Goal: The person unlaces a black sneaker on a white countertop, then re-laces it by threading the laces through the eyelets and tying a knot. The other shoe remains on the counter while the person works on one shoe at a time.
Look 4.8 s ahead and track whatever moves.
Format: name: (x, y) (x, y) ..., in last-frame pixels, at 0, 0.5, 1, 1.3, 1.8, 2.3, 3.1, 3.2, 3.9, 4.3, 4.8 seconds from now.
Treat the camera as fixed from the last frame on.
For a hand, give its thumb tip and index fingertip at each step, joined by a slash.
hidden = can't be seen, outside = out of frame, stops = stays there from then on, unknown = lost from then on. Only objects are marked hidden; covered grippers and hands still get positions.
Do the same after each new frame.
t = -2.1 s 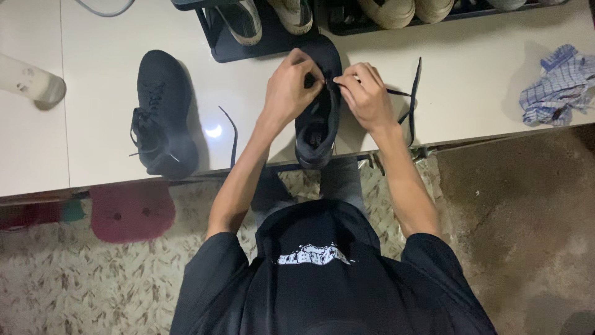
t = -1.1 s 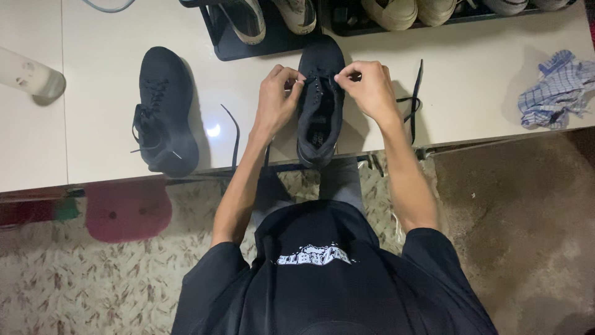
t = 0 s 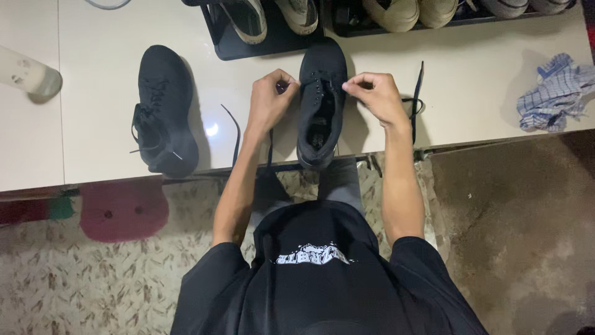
black sneaker: (322, 104) (319, 104) (315, 101) (314, 99) (314, 98) (313, 102) (312, 102) (312, 101) (309, 97) (316, 100) (315, 98)
black shoelace: (324, 83) (340, 90) (357, 68) (362, 85) (365, 80) (333, 67) (371, 81) (371, 80) (343, 80) (342, 79) (344, 75)
left hand: (293, 83)/(291, 84) (312, 111)/(300, 90) (299, 104)/(291, 85) (301, 104)/(292, 82) (301, 102)/(296, 83) (294, 100)/(295, 80) (289, 100)/(294, 81) (290, 99)/(294, 81) (272, 87)/(274, 86) (248, 95)/(242, 83) (285, 94)/(283, 90)
right hand: (346, 87)/(347, 86) (347, 92)/(349, 94) (416, 69)/(423, 62) (431, 90)/(444, 69) (442, 54)/(444, 53) (328, 67)/(328, 62) (307, 83)/(311, 77) (306, 84)/(311, 78) (291, 149)/(292, 125) (296, 144)/(295, 126) (294, 144)/(291, 124)

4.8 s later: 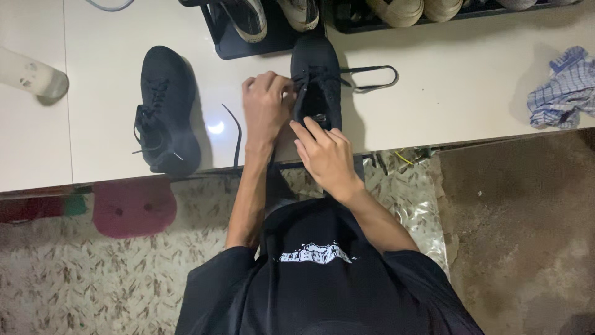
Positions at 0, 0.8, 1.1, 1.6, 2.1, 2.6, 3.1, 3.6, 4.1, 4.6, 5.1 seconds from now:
black shoelace: (346, 72) (313, 81) (288, 87) (303, 83) (297, 86) (291, 101) (290, 101) (290, 91) (289, 91) (276, 121) (259, 92)
left hand: (288, 91)/(285, 88) (297, 86)/(296, 80) (223, 94)/(212, 92) (295, 90)/(293, 86) (296, 93)/(294, 77) (288, 141)/(282, 138) (326, 229)/(322, 226) (280, 97)/(281, 76) (277, 99)/(279, 106) (272, 127)/(277, 127) (204, 150)/(223, 150)
right hand: (296, 141)/(293, 121) (299, 139)/(295, 121) (299, 138)/(297, 121) (299, 138)/(295, 121) (297, 138)/(295, 121) (298, 137)/(295, 121) (298, 137)/(296, 120) (297, 137)/(295, 118) (297, 135)/(302, 108) (282, 123)/(276, 109) (316, 37)/(311, 24)

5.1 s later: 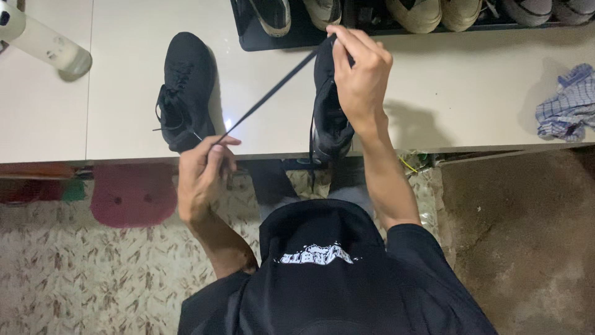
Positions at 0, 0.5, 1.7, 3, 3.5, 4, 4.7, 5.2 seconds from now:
black sneaker: (329, 100) (329, 100) (329, 100) (329, 100) (329, 100) (350, 99) (356, 100) (361, 100)
black shoelace: (277, 88) (272, 140) (291, 128) (296, 121) (304, 113) (352, 79) (354, 83) (357, 86)
left hand: (218, 142)/(237, 143) (253, 139)/(262, 149) (270, 146)/(242, 113) (283, 149)/(285, 139) (288, 80)/(290, 77) (346, 81)/(346, 73) (346, 89)/(341, 87) (347, 98)/(342, 73)
right hand: (337, 39)/(333, 26) (274, 151)/(263, 134) (278, 159)/(277, 140) (288, 145)/(285, 144) (341, 107)/(352, 84) (364, 94)/(362, 82) (364, 90)/(358, 80) (363, 81)/(364, 77)

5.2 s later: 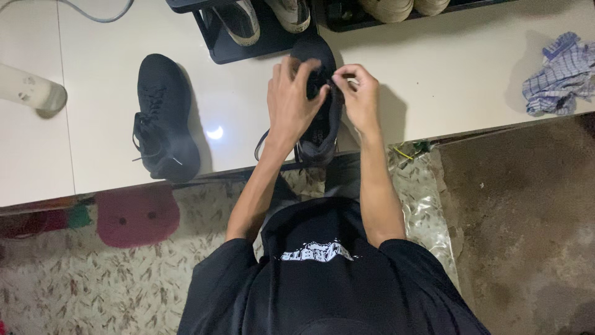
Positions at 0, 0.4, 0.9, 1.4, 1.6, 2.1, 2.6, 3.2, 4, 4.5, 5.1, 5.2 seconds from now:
black sneaker: (322, 100) (315, 98) (307, 99) (305, 100) (309, 101) stops
black shoelace: (332, 80) (360, 84) (386, 106) (386, 106) (323, 83) (368, 77) (321, 80) stops
left hand: (323, 94)/(314, 69) (310, 101)/(293, 58) (308, 98)/(285, 66) (305, 102)/(291, 72) (304, 104)/(292, 72) (305, 105)/(288, 69) (303, 103)/(291, 67) (300, 99)/(289, 74) (299, 101)/(292, 75) (300, 102)/(294, 76) (301, 106)/(305, 79) (301, 105)/(305, 78)
right hand: (338, 74)/(338, 70) (450, 81)/(455, 77) (336, 83)/(335, 66) (348, 79)/(345, 74) (333, 82)/(333, 80) (431, 80)/(438, 71) (326, 80)/(320, 72) (325, 80)/(322, 74) (323, 78)/(322, 80) (324, 79)/(324, 77) (328, 77)/(323, 73) (328, 83)/(320, 75)

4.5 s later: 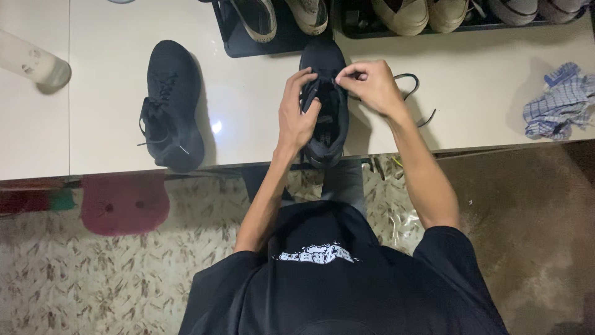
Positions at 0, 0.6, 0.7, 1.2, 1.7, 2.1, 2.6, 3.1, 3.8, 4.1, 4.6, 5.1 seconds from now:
black shoelace: (337, 80) (338, 80) (337, 81) (337, 83) (344, 91) (346, 85) (354, 84) (361, 107) (357, 106) (357, 108) (317, 86) (316, 88)
left hand: (316, 101)/(314, 76) (317, 105)/(324, 79) (318, 105)/(324, 78) (319, 105)/(323, 78) (301, 107)/(299, 96) (290, 92)/(291, 95) (271, 74)/(265, 58) (262, 94)/(249, 61) (239, 90)/(233, 89) (272, 67)/(266, 60) (318, 102)/(310, 88) (303, 96)/(305, 87)
right hand: (341, 82)/(340, 80) (345, 81)/(341, 76) (344, 86)/(337, 78) (341, 87)/(341, 78) (353, 99)/(352, 89) (392, 98)/(393, 87) (441, 88)/(446, 77) (457, 112)/(466, 101) (450, 131)/(462, 122) (454, 108)/(457, 103) (330, 75)/(330, 72) (323, 89)/(326, 82)

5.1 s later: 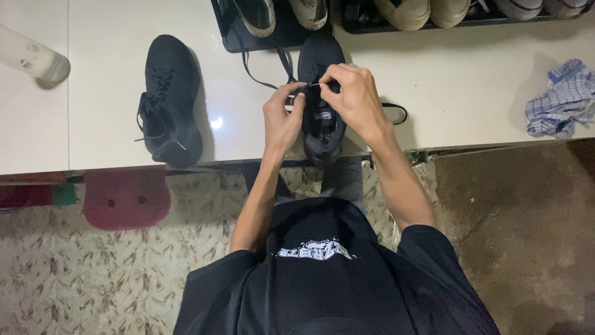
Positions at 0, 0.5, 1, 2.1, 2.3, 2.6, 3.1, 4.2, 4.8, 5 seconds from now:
black shoelace: (314, 85) (313, 85) (288, 89) (294, 98) (306, 91) (310, 93) (293, 103) (323, 83) stops
left hand: (302, 93)/(304, 84) (305, 85)/(307, 82) (227, 90)/(225, 87) (268, 108)/(272, 95) (304, 94)/(304, 84) (309, 94)/(305, 90) (270, 108)/(267, 96) (307, 90)/(307, 84) (312, 84)/(311, 76) (310, 84)/(308, 77)
right hand: (321, 86)/(324, 79) (319, 88)/(321, 79) (302, 151)/(304, 129) (303, 142)/(302, 127) (303, 142)/(303, 126) (304, 142)/(304, 127) (304, 141)/(303, 126) (343, 80)/(342, 74) (331, 85)/(331, 75) (330, 83)/(333, 79)

